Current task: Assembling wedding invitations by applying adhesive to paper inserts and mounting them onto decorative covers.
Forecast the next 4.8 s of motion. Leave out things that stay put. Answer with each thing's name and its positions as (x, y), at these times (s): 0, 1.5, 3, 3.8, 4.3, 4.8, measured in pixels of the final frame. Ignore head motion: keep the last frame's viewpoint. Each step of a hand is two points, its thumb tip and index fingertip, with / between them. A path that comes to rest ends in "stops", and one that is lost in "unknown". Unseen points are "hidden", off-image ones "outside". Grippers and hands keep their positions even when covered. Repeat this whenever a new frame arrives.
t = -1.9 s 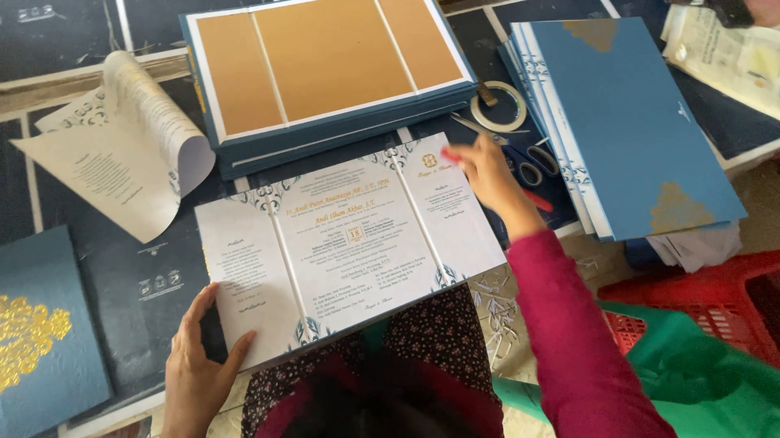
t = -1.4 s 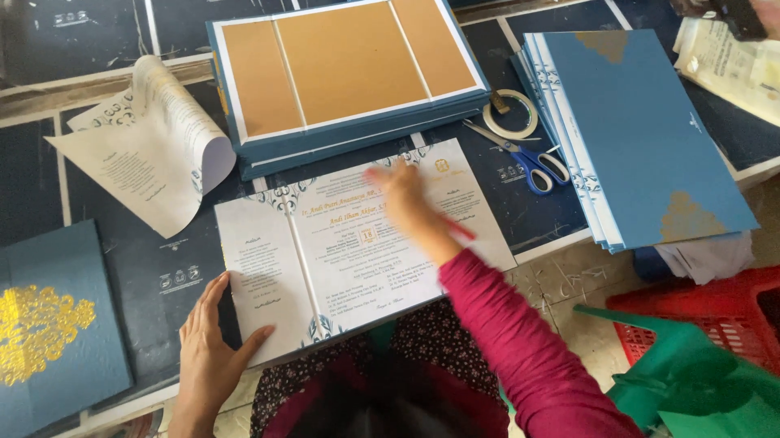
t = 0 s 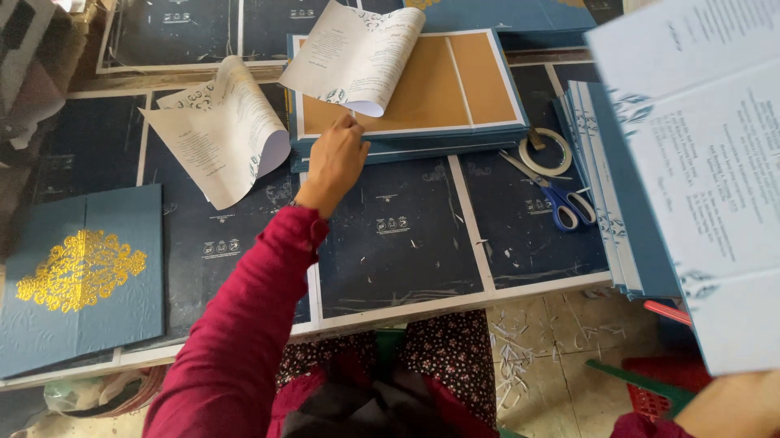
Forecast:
red pen-like creasing tool: (673, 314) (555, 284) (562, 329) (421, 331) (400, 222) (391, 226)
blue invitation with mounted white insert: (713, 183) (662, 197) stops
blue cover with brown inner panels: (414, 85) (391, 247) (394, 241) (406, 236) (411, 238) (422, 239)
left hand: (366, 144)/(362, 134) (368, 318)/(360, 305) (465, 301)/(469, 254) (347, 336)/(342, 264) (346, 329)/(333, 254) (274, 174)/(271, 157)
right hand: outside (512, 239)/(524, 248) (482, 293)/(485, 293) (342, 319)/(356, 321) (339, 199)/(352, 203) (334, 201)/(337, 196)

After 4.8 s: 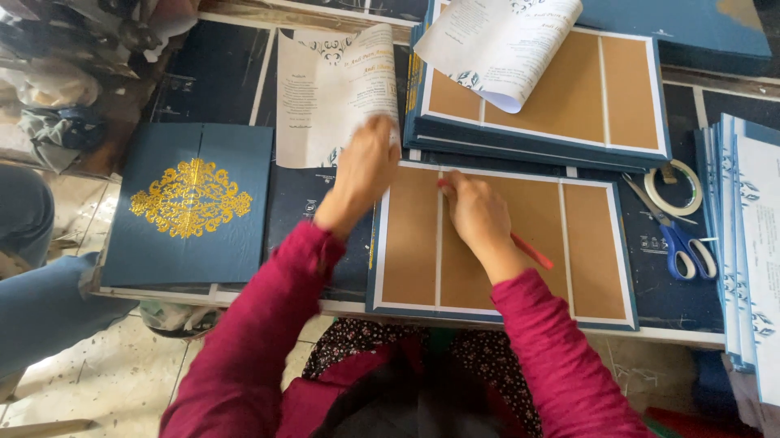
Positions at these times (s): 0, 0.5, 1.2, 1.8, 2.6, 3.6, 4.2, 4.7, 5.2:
red pen-like creasing tool: (502, 231) (557, 310) (512, 343) (493, 381) (665, 370) (663, 336) (673, 328) (667, 346) (666, 341)
white printed insert sheet: (338, 100) (305, 76) (491, 218) (620, 347) (531, 251) (488, 246) (490, 248) (502, 257) (497, 254)
left hand: (392, 148)/(393, 129) (329, 36)/outside (491, 263)/(477, 160) (500, 293)/(494, 280) (365, 300)/(362, 300) (356, 297)/(353, 300) (361, 299)/(346, 303) (473, 339)/(487, 298) (625, 279)/(635, 231)
right hand: (448, 191)/(449, 185) (537, 303)/(549, 319) (500, 302)/(504, 302) (541, 313)/(554, 308) (658, 319)/(665, 318) (628, 311)/(636, 308) (633, 318)/(645, 324) (635, 320)/(638, 320) (630, 326)/(639, 318)

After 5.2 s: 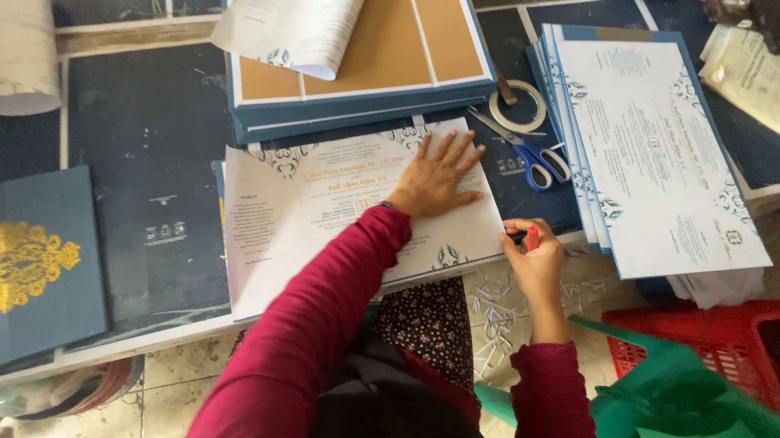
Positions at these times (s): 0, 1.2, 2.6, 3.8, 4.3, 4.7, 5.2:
red pen-like creasing tool: (533, 240) (566, 220) (448, 257) (426, 183) (441, 214) (483, 225) (427, 322)
left hand: (484, 195)/(484, 148) (245, 226)/(199, 182) (424, 260)/(417, 210) (245, 246)/(219, 217) (239, 245)/(222, 239) (238, 260)/(224, 265) (235, 244)/(220, 250)
right hand: (502, 237)/(506, 227) (555, 215)/(564, 228) (447, 274)/(446, 251) (412, 138)/(408, 122) (426, 187)/(418, 169) (485, 184)/(487, 167) (420, 270)/(420, 257)

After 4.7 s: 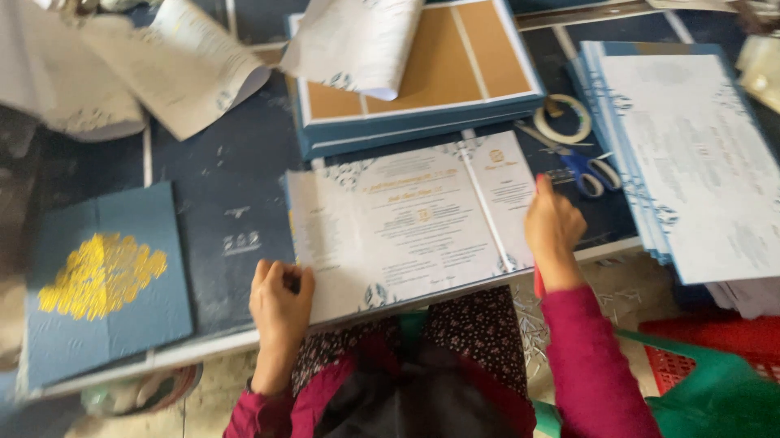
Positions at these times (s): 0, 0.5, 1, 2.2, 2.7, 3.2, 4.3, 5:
red pen-like creasing tool: (539, 237) (495, 333) (399, 352) (399, 362) (459, 198) (438, 274) (581, 258) (553, 265)
white printed insert sheet: (417, 221) (421, 226) (418, 218) (421, 221) (409, 232) (405, 230) stops
left hand: (307, 273)/(295, 279) (317, 259)/(304, 265) (312, 277)/(302, 284) (311, 277)/(302, 284) (294, 281)/(287, 286) (288, 280)/(287, 284) (256, 278)/(257, 275) (258, 278)/(261, 273)
right hand: (541, 197)/(541, 181) (486, 282)/(484, 269) (379, 313)/(380, 289) (378, 311)/(377, 286) (440, 176)/(433, 160) (447, 285)/(433, 257) (537, 240)/(523, 227) (509, 263)/(490, 249)

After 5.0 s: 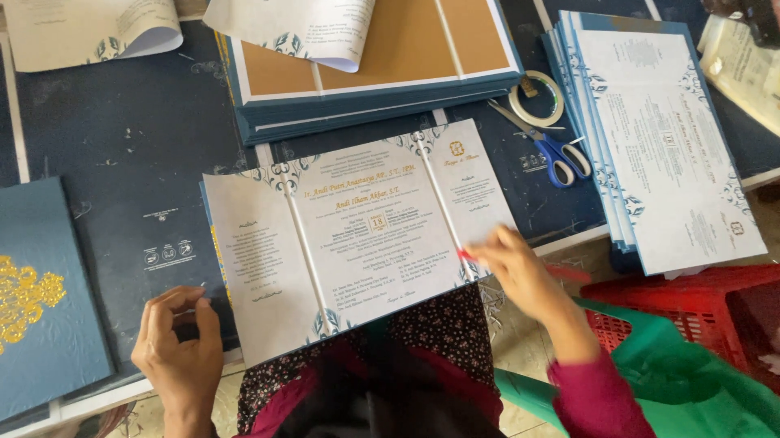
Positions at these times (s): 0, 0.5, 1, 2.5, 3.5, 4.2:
red pen-like creasing tool: (526, 265) (465, 153) (442, 181) (346, 175) (310, 274) (285, 196)
left hand: (195, 302)/(198, 297) (191, 303)/(195, 300) (197, 302)/(198, 301) (199, 306)/(196, 305) (198, 307)/(193, 303) (225, 319)/(219, 296)
right hand: (481, 264)/(462, 249) (421, 141)/(409, 138) (399, 176)/(380, 167) (294, 174)/(281, 170) (258, 306)/(270, 315) (229, 194)/(202, 189)

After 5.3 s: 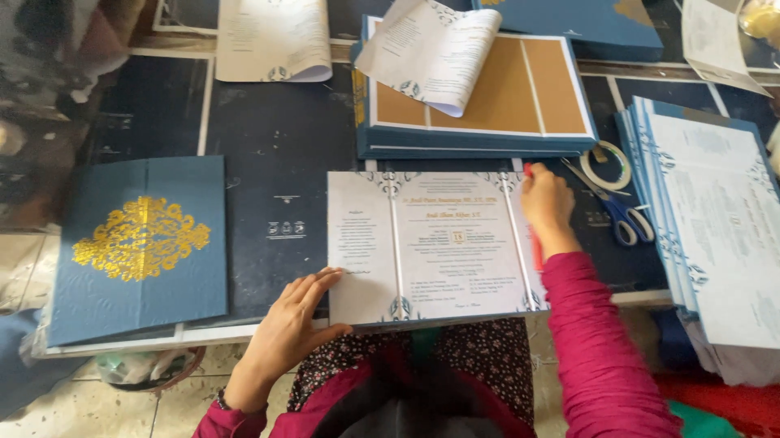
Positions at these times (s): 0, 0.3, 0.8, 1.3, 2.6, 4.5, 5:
red pen-like creasing tool: (534, 221) (368, 218) (450, 305) (374, 318) (507, 295) hidden (737, 422)
blue cover with brown inner panels: (453, 248) (453, 245) (452, 248) (454, 247) (460, 251) outside (727, 253)
left hand: (350, 330)/(339, 274) (348, 335)/(322, 264) (382, 288)/(353, 234) (379, 284)/(346, 235) (371, 272)/(339, 228) (351, 302)/(327, 284) (413, 180)/(406, 181)
right hand: (532, 180)/(530, 174) (345, 180)/(343, 177) (454, 321)/(448, 296) (378, 336)/(369, 312) (469, 268)/(454, 255) outside (714, 378)/(695, 367)

